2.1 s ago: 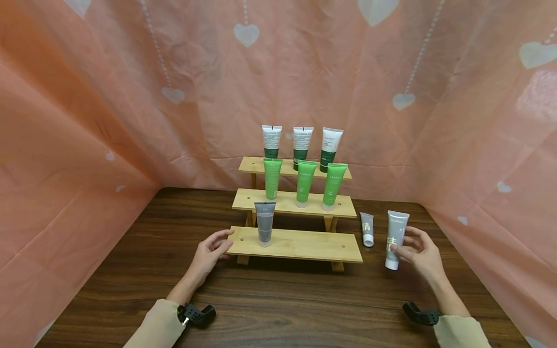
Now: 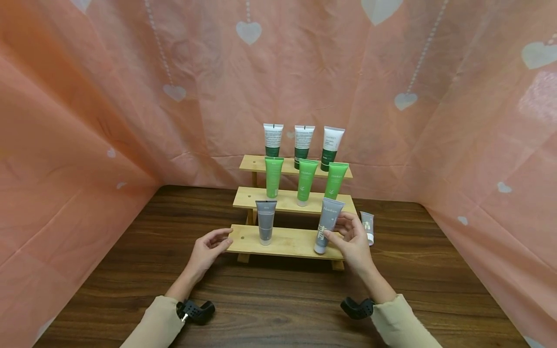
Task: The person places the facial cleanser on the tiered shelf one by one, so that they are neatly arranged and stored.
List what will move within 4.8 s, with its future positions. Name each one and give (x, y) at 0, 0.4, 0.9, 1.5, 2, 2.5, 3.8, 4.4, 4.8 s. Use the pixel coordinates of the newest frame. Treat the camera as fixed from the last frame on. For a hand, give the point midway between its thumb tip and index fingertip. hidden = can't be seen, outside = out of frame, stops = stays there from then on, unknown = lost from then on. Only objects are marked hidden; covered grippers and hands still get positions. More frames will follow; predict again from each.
gray facial cleanser tube: (327, 224) (313, 223) (305, 220) stops
right hand: (335, 223) (321, 221) (313, 221) (316, 228) (340, 227) (364, 231) (382, 226) (379, 229) (374, 228)

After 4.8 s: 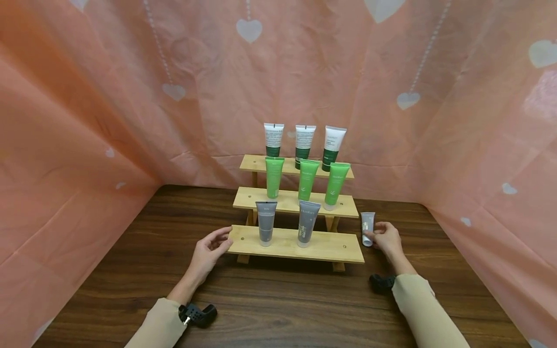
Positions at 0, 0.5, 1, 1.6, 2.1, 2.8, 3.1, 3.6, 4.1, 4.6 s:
gray facial cleanser tube: (368, 228) (364, 226) (363, 230) (362, 234) (368, 249) (376, 249) (382, 244) (390, 233) (391, 224) (389, 218)
right hand: (376, 229) (370, 227) (376, 228) (380, 234) (381, 250) (391, 254) (393, 249) (397, 239) (396, 232) (391, 226)

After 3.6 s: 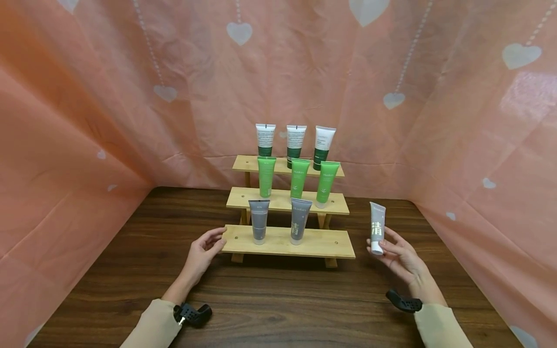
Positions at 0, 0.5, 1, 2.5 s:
gray facial cleanser tube: (378, 227) (378, 218) (375, 212) hidden
right hand: (386, 234) (385, 227) (379, 222) unknown

